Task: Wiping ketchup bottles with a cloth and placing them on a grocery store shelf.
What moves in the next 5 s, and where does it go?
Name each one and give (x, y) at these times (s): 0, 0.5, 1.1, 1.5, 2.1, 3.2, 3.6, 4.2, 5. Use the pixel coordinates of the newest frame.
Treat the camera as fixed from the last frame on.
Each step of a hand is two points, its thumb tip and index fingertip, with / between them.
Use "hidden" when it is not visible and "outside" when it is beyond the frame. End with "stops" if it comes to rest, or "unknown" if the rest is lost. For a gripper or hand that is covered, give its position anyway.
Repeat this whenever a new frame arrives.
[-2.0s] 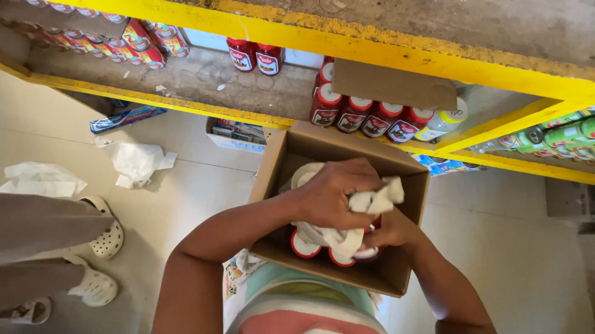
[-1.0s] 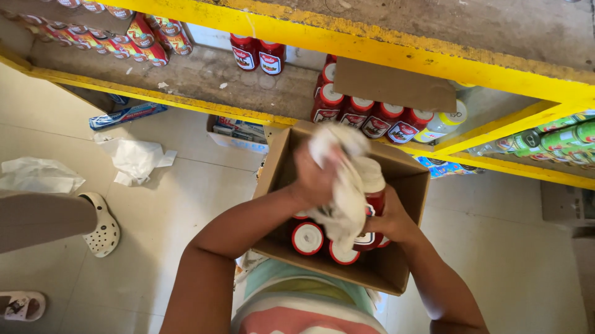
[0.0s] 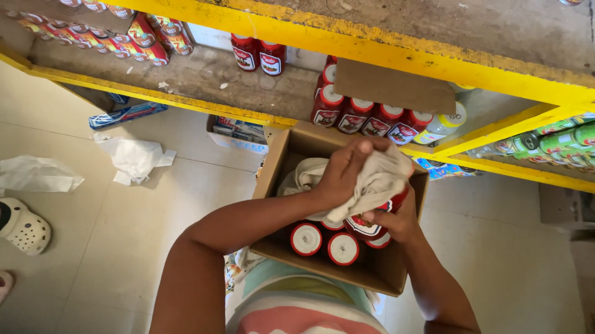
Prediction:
off-white cloth: (374, 181) (384, 185) (355, 202) (353, 208) (354, 193) (371, 175) (373, 178) (365, 186) (351, 186)
red ketchup bottle with white-topped cap: (377, 212) (403, 192) (406, 203) (426, 195) (404, 185) (394, 187) (397, 189) (390, 197) (376, 194)
left hand: (364, 144)/(386, 144) (394, 193)/(394, 149) (373, 163)/(384, 177) (377, 171)/(381, 189) (367, 146)/(374, 149) (380, 170)/(374, 146) (387, 180)/(390, 170) (385, 174)/(390, 178) (381, 170)/(391, 177)
right hand: (363, 222)/(368, 196) (371, 209)/(394, 172) (368, 220)/(408, 193) (391, 204)/(445, 179) (416, 196)/(457, 172) (380, 191)/(415, 171) (374, 198)/(418, 176) (364, 205)/(410, 182) (353, 214)/(402, 175)

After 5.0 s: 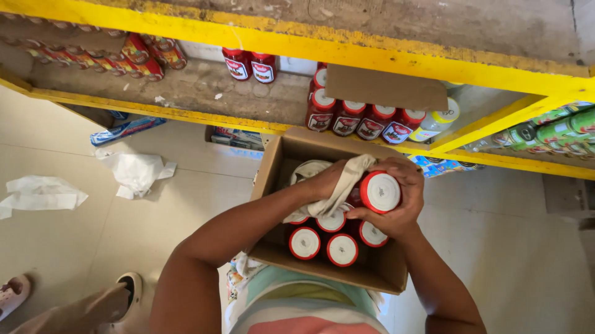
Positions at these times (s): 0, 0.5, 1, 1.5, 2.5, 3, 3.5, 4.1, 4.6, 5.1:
off-white cloth: (342, 186) (346, 184) (339, 182) (356, 182) (354, 194) (354, 189) (357, 187) (356, 186) (338, 191) (347, 188)
red ketchup bottle with white-topped cap: (367, 193) (369, 194) (369, 184) (401, 180) (387, 171) (380, 177) (380, 177) (389, 183) (380, 171) (372, 187)
left hand: (371, 168)/(382, 175) (360, 166)/(378, 168) (355, 166)/(365, 168) (370, 185)/(373, 161) (369, 189)/(372, 148) (365, 180)/(366, 145) (364, 179)/(373, 155) (365, 178)/(370, 153) (361, 170)/(360, 155) (367, 186)/(374, 153)
right hand: (345, 214)/(391, 172) (343, 219)/(388, 170) (355, 203)/(392, 157) (414, 192)/(463, 155) (410, 174)/(421, 130) (401, 186)/(412, 142) (367, 190)/(409, 147) (392, 199)/(433, 153) (390, 168)/(414, 135) (350, 205)/(372, 162)

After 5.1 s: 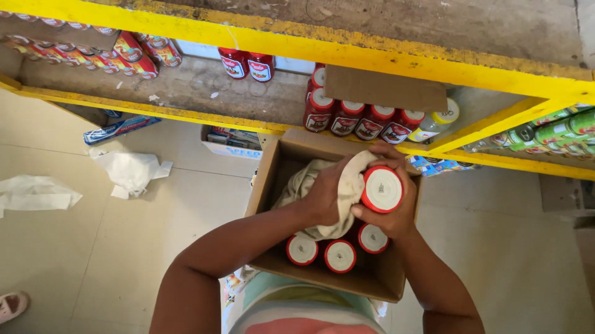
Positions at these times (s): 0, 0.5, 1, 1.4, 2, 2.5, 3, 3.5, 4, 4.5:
off-white cloth: (346, 192) (331, 198) (332, 181) (374, 189) (370, 196) (375, 196) (381, 203) (379, 207) (380, 210) (378, 213)
red ketchup bottle with white-topped cap: (372, 191) (370, 194) (378, 189) (379, 187) (381, 184) (387, 183) (386, 180) (385, 176) (384, 173) (385, 178)
left hand: (367, 190)/(374, 157) (356, 165)/(363, 171) (346, 144)/(355, 146) (385, 227)/(383, 204) (380, 221)/(367, 186) (380, 206)/(370, 171) (387, 216)/(375, 181) (386, 222)/(379, 179) (388, 226)/(381, 182) (390, 241)/(379, 187)
right hand: (350, 209)/(372, 166) (354, 212)/(394, 176) (368, 203)/(407, 171) (377, 190)/(382, 165) (356, 179)/(374, 161) (357, 184)/(378, 161) (366, 177)/(377, 164) (371, 175)/(377, 166) (370, 171)/(373, 164) (366, 171)/(370, 161)

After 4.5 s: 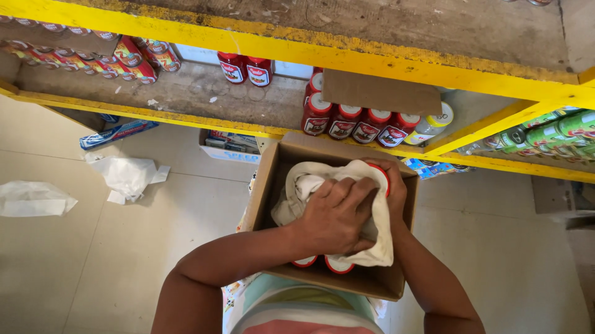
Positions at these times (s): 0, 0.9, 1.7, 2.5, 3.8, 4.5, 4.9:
left hand: (387, 242)/(376, 189) (385, 226)/(362, 177) (370, 231)/(374, 185) (372, 227)/(360, 178) (381, 239)/(372, 193) (375, 227)/(364, 186) (386, 226)/(376, 187)
right hand: (362, 174)/(366, 164) (364, 171)/(366, 162) (380, 171)/(369, 165) (361, 175)/(366, 163) (370, 171)/(364, 164) stops

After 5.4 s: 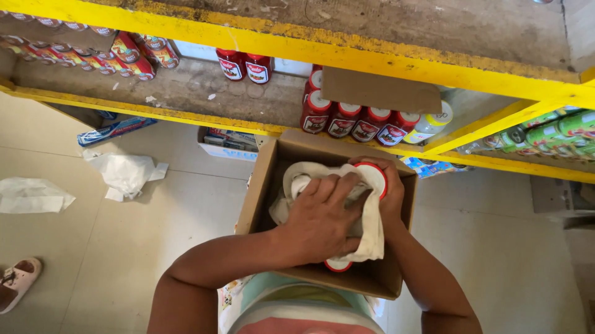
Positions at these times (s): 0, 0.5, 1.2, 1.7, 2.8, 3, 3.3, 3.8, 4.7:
off-white cloth: (368, 213) (366, 214) (297, 170) (317, 175) (336, 175) (340, 175) (341, 178) (330, 193) (325, 193)
red ketchup bottle with white-topped cap: (373, 181) (370, 181) (357, 195) (372, 185) (366, 198) (367, 194) (375, 192) (373, 198) (373, 200)
left hand: (363, 233)/(366, 194) (355, 236)/(365, 193) (334, 192)/(335, 152) (322, 185)/(328, 187) (345, 178)/(364, 160) (338, 177)/(356, 174) (354, 188)/(366, 167) (348, 164)/(360, 171) (351, 169)/(352, 185)
right hand: (348, 178)/(362, 164) (347, 179)/(363, 160) (356, 209)/(367, 165) (384, 191)/(393, 151) (349, 224)/(368, 175) (346, 217)/(368, 172) (354, 214)/(378, 170) (386, 219)/(394, 169) (403, 236)/(394, 177)

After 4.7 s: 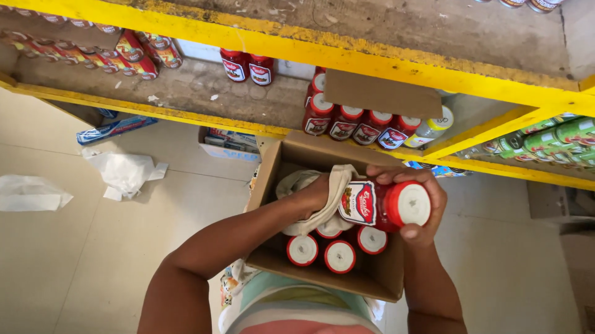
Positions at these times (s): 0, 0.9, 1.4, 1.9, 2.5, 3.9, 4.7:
off-white cloth: (327, 197) (342, 182) (338, 183) (335, 180) (332, 180) (334, 178) (343, 180)
red ketchup bottle with white-topped cap: (377, 204) (388, 185) (380, 188) (380, 190) (372, 199) (371, 199) (380, 189)
left hand: (353, 174)/(354, 190) (370, 224)/(365, 199) (364, 207)/(368, 182) (358, 212)/(361, 188) (354, 187)/(365, 177) (352, 182)/(364, 184) (359, 206)/(365, 190)
right hand: (406, 241)/(397, 182) (389, 200)/(388, 162) (399, 178)/(383, 165) (404, 181)/(383, 167) (394, 187)/(376, 170) (388, 186)/(372, 170) (375, 199)/(378, 163)

